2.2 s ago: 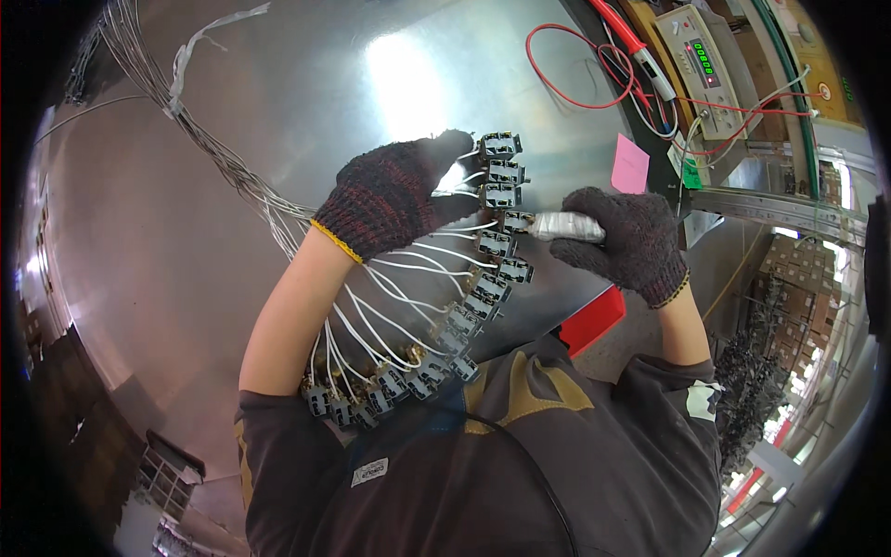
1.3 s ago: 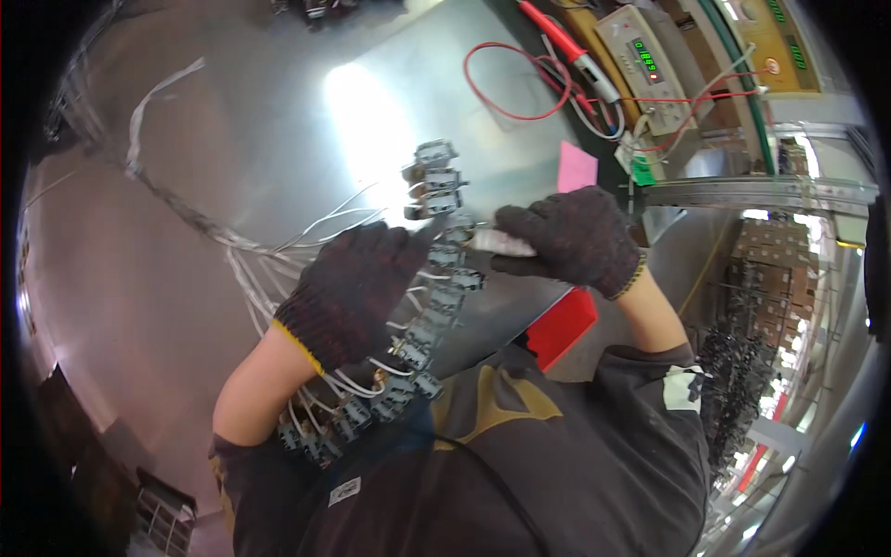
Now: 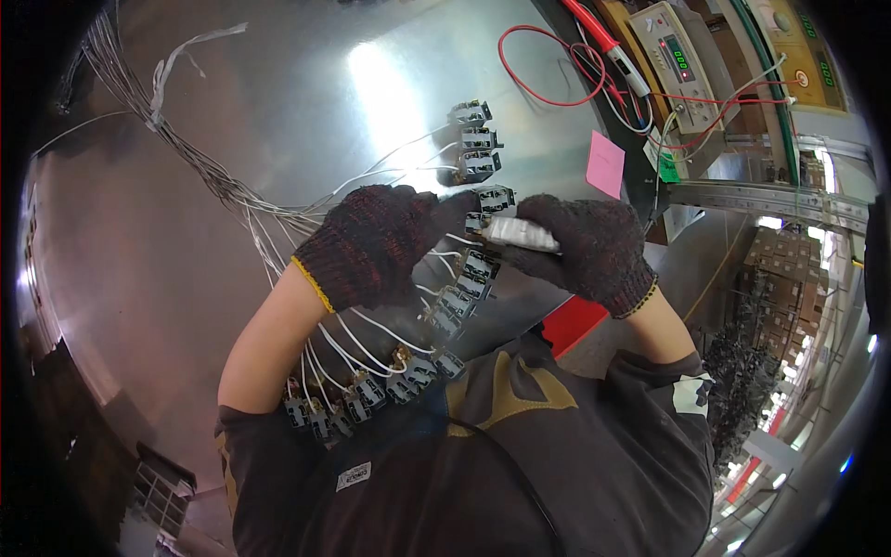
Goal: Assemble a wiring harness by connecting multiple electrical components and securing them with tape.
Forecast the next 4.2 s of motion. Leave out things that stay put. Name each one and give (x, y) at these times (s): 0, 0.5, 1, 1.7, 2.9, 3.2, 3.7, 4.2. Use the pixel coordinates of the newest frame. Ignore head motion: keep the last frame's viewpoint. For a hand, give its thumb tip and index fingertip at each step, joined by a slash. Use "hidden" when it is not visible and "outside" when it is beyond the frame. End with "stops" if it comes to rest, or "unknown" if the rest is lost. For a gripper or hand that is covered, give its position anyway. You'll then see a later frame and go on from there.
bundle of white wires with switch modules: (383, 251) (387, 249) (388, 246) (390, 247) (375, 227) (377, 226) stops
tape-wrapped test plug: (522, 234) (520, 231) (525, 229) (540, 245) (531, 202) (521, 215) (521, 214) (529, 230)
left hand: (404, 283)/(468, 192) (411, 281)/(460, 196) (409, 276)/(464, 192) (409, 273)/(468, 189) (411, 252)/(434, 181) (411, 252)/(445, 146) (411, 249)/(446, 144) (417, 246)/(442, 150)
right hand: (518, 254)/(529, 218) (513, 248)/(530, 211) (523, 253)/(528, 210) (531, 268)/(545, 226) (525, 227)/(536, 184) (510, 238)/(530, 199) (528, 224)/(527, 189) (515, 255)/(537, 214)

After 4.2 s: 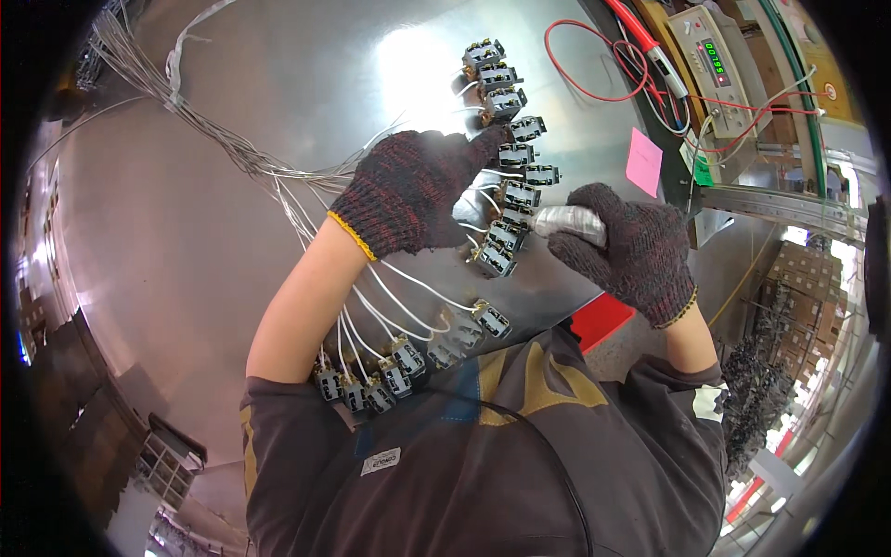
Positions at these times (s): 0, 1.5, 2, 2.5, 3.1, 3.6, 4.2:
bundle of white wires with switch modules: (418, 202) (414, 196) (419, 176) (412, 180) (407, 178) (416, 171) (417, 172)
tape-wrapped test plug: (569, 221) (557, 221) (565, 183) (554, 201) (544, 205) (555, 203) (556, 223)
left hand: (455, 230)/(485, 136) (456, 223)/(471, 141) (472, 192)/(488, 102) (462, 198)/(472, 102) (449, 195)/(473, 94) (461, 192)/(484, 92) (462, 187)/(486, 88)
right hand: (554, 245)/(577, 205) (548, 245)/(562, 197) (564, 201)/(568, 157) (539, 221)/(557, 183) (538, 228)/(542, 180) (554, 227)/(561, 179) (544, 248)/(565, 210)

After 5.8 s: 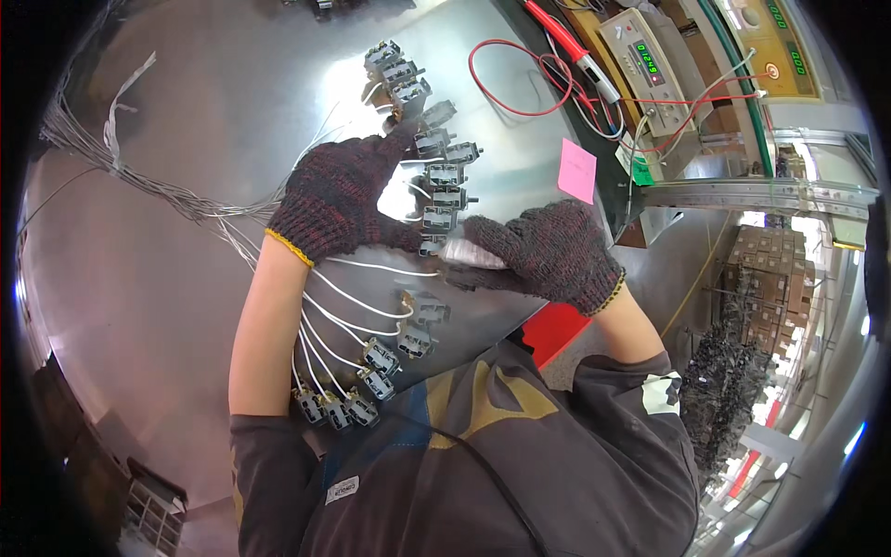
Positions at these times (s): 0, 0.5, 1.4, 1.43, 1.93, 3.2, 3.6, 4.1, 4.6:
bundle of white wires with switch modules: (348, 209) (357, 205) (358, 204) (359, 203) (358, 204) (359, 222) (340, 223) (339, 199) (363, 198)
tape-wrapped test plug: (473, 253) (501, 215) (490, 219) (491, 219) (492, 236) (509, 279) (496, 276) (499, 262) (519, 257)
left hand: (411, 242)/(405, 121) (424, 226)/(412, 126) (418, 229)/(414, 127) (419, 229)/(415, 128) (424, 228)/(417, 124) (390, 329)/(422, 256) (320, 335)/(362, 288) (336, 305)/(381, 276) (379, 262)/(396, 220)
right hand: (481, 274)/(479, 229) (493, 241)/(510, 200) (492, 239)/(497, 197) (493, 239)/(498, 198) (485, 261)/(497, 214) (503, 302)/(521, 264) (491, 296)/(505, 258) (495, 284)/(505, 240) (515, 280)/(521, 240)

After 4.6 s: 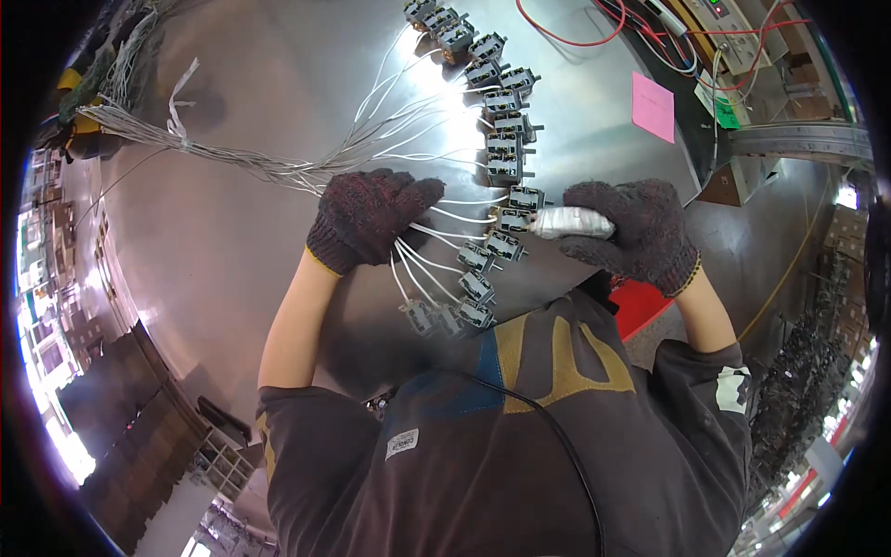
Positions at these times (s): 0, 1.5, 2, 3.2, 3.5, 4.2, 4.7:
bundle of white wires with switch modules: (397, 164) (404, 151) (403, 148) (405, 146) (407, 149) (407, 151) (434, 122)
tape-wrapped test plug: (572, 221) (583, 195) (575, 196) (577, 199) (579, 201) (539, 223) (602, 208)
left hand: (421, 231)/(434, 185) (448, 187)/(444, 159) (444, 188)/(441, 159) (458, 183)/(443, 166) (446, 192)/(442, 163) (446, 193)/(442, 170) (480, 161)/(472, 138)
right hand: (569, 250)/(575, 200) (573, 218)/(586, 172) (570, 220)/(582, 174) (575, 220)/(585, 173) (570, 225)/(585, 181) (563, 247)/(555, 203) (593, 228)/(603, 193)

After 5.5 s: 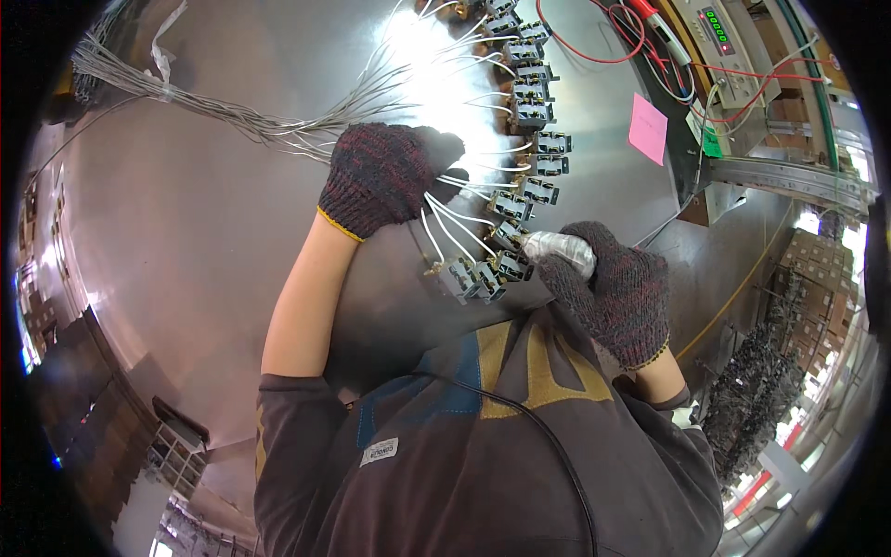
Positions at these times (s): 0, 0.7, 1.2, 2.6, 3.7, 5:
bundle of white wires with switch modules: (406, 132) (388, 136) (387, 132) (368, 170) (356, 226) (375, 148)
tape-wrapped test plug: (560, 249) (529, 256) (561, 275) (543, 299) (528, 303) (497, 277)
left hand: (444, 171)/(453, 146) (420, 189)/(422, 159) (442, 176)/(426, 157) (404, 204)/(411, 171) (411, 337)/(437, 299) (464, 275)/(464, 244)
right hand: (548, 268)/(569, 241) (517, 280)/(539, 235) (549, 293)/(564, 255) (534, 318)/(549, 290) (522, 325)/(541, 289) (502, 307)/(500, 264)

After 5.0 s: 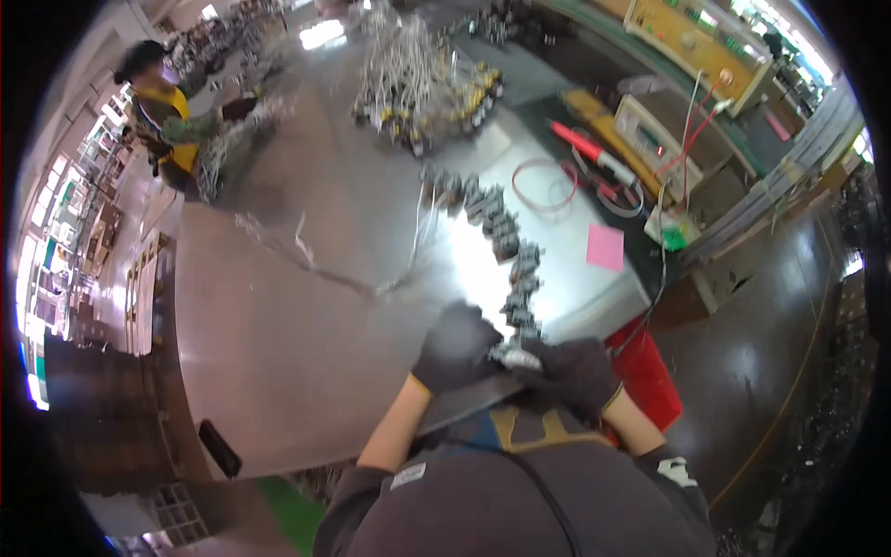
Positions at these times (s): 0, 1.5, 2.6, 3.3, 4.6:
bundle of white wires with switch modules: (439, 272) (443, 280) (409, 288) (420, 314) (420, 317)
tape-wrapped test plug: (519, 358) (568, 265) stops
red test lead with clip: (546, 184) (546, 184) (546, 184) (538, 176) (591, 86)
left hand: (499, 368)/(497, 341) (439, 337)/(420, 319) (376, 262)/(382, 262) (392, 284)/(395, 277) (321, 273)/(316, 259)
right hand: (522, 378)/(521, 349) (541, 313)/(545, 297) (478, 232)/(477, 202) (564, 197)/(561, 182) (603, 6)/outside

